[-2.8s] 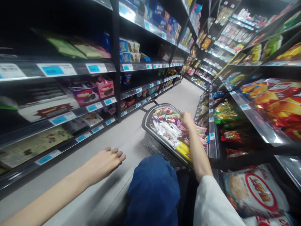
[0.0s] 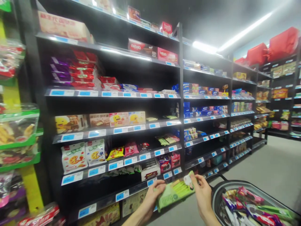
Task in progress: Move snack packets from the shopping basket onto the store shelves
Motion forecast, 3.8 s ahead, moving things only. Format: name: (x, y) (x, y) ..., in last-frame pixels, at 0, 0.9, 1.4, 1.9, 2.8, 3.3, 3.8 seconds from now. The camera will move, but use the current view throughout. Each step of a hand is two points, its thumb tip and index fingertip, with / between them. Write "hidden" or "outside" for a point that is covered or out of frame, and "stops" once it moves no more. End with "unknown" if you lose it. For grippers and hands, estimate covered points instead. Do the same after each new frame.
light green snack packet: (176, 191) (172, 186) (176, 201) (171, 193) (162, 189) stops
left hand: (165, 185)/(165, 183) (152, 174)/(158, 174) (165, 192)/(168, 196) (172, 206)/(173, 194) (169, 196)/(171, 188) (168, 196)/(171, 191) (168, 196)/(171, 190)
right hand: (191, 176)/(193, 177) (190, 176)/(189, 181) (191, 176)/(190, 181) (185, 178)/(185, 176) (183, 182)/(183, 181) stops

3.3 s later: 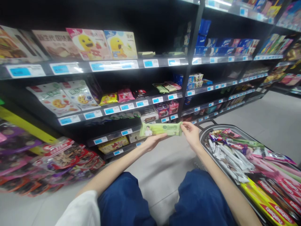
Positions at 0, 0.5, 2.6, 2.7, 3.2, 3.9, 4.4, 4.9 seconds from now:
light green snack packet: (161, 129) (160, 130) (154, 148) (156, 148) (161, 134) (170, 124) (159, 105) (151, 86)
right hand: (181, 125)/(181, 124) (180, 125)/(181, 124) (154, 165)/(164, 163) (153, 168)/(162, 159) (165, 141)/(166, 134) (175, 129)/(177, 126) (175, 131)/(173, 127) (176, 135)/(172, 136)

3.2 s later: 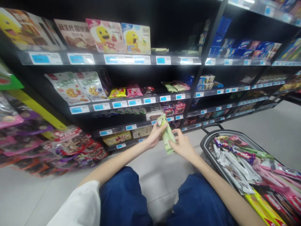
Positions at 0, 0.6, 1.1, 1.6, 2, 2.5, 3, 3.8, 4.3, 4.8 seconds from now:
light green snack packet: (166, 133) (177, 124) (167, 104) (160, 85) (164, 89) (165, 88) (164, 85) (160, 87) (159, 90) (160, 91)
left hand: (168, 125)/(163, 121) (179, 139)/(172, 122) (172, 120)/(166, 106) (163, 90)/(159, 82) (164, 92)/(163, 88) (167, 93)/(168, 92) (168, 91)/(168, 91) (170, 92)/(169, 94) (168, 93)/(166, 94) (170, 95)/(168, 94)
right hand: (170, 141)/(171, 133) (182, 130)/(183, 127) (181, 132)/(179, 128) (181, 136)/(177, 137) (185, 137)/(181, 138) (184, 138)/(180, 140) (183, 138)/(179, 140) (184, 139)/(179, 141) (179, 141)/(177, 141) (177, 142)/(177, 143)

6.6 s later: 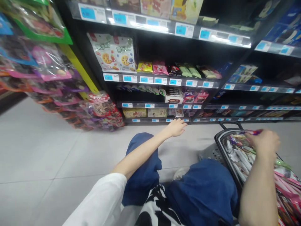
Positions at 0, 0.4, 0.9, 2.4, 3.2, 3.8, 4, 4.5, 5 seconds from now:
purple and silver snack bar: (255, 132) (188, 120) (179, 111) (173, 103) stops
left hand: (184, 130)/(186, 126) (186, 122)/(187, 109) (181, 117)/(179, 105) (163, 102)/(164, 103) (168, 110)/(170, 99) (179, 113)/(177, 107) (179, 112)/(178, 104) (178, 113)/(177, 101) (170, 100)/(173, 101)
right hand: (244, 131)/(253, 131) (189, 123)/(189, 118) (183, 117)/(184, 108) (184, 104)/(186, 102) (185, 106)/(189, 105) (181, 104)/(184, 104) (182, 103)/(182, 103) (182, 102)/(183, 103) (177, 103)/(178, 103)

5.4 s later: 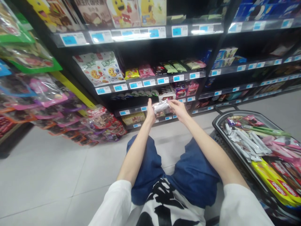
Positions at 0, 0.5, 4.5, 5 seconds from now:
left hand: (150, 96)/(162, 103) (148, 97)/(159, 104) (258, 149)/(263, 155) (230, 95)/(231, 93)

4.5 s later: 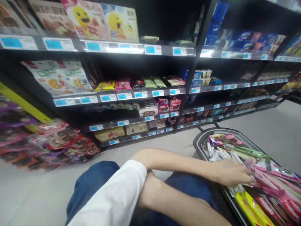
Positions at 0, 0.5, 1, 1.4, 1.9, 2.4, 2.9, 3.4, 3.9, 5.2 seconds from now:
slim white snack bar: hidden (216, 124) (160, 119) (150, 118) (149, 120) (151, 117) (148, 117) (148, 116) stops
left hand: (239, 178)/(246, 187) (201, 115)/(202, 113) (150, 118)/(148, 117) (154, 128)/(154, 122) (151, 126)/(153, 117) (152, 124)/(151, 116) (150, 122)/(149, 114) (150, 122)/(150, 115) (149, 121)/(149, 114) (147, 116)/(148, 115)

